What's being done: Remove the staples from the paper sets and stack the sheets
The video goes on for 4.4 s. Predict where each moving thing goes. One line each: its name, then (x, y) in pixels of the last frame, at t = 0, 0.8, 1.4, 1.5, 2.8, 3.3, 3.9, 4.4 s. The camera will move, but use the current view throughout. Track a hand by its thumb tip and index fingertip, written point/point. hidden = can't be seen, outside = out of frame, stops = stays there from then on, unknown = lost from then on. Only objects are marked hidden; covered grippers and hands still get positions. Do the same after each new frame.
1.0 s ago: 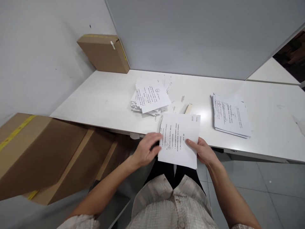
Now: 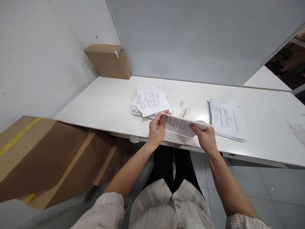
white printed paper set: (184, 126) (185, 154) (189, 149) (190, 149) (187, 139) (187, 139) (187, 141) (197, 141)
left hand: (166, 115)/(170, 113) (173, 135)/(171, 127) (182, 128)/(184, 129) (182, 128)/(185, 129) (182, 127)/(186, 130) (182, 127)/(185, 130) (180, 130)/(183, 130) (184, 134)/(186, 130)
right hand: (190, 126)/(190, 123) (192, 147)/(190, 147) (198, 143)/(197, 142) (198, 143)/(197, 142) (179, 106)/(179, 108) (178, 107)/(179, 107) (186, 100)/(184, 103) (213, 145)/(213, 144)

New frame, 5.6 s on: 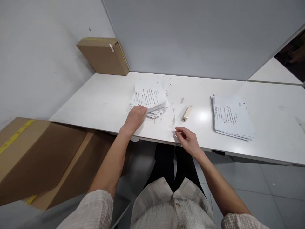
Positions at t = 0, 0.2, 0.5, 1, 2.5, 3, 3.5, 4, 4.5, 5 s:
white printed paper set with round mark: (151, 96) (155, 103) (174, 128) (174, 152) (185, 131) (185, 123) (189, 130) (191, 152) (192, 148) (192, 143)
left hand: (146, 110)/(148, 112) (144, 111)/(147, 111) (157, 145)/(163, 143) (149, 111)/(149, 109) (160, 128)/(158, 116) (165, 119)/(166, 114) (169, 119)/(171, 117) (181, 135)/(183, 134) (184, 132)/(186, 130) (184, 131)/(186, 129)
right hand: (177, 134)/(175, 129) (179, 130)/(176, 128) (184, 123)/(175, 125) (182, 146)/(177, 146) (193, 136)/(188, 132) (192, 126)/(191, 123) (195, 132)/(195, 130) (198, 147)/(197, 147) (204, 145)/(204, 144) (208, 107)/(206, 106)

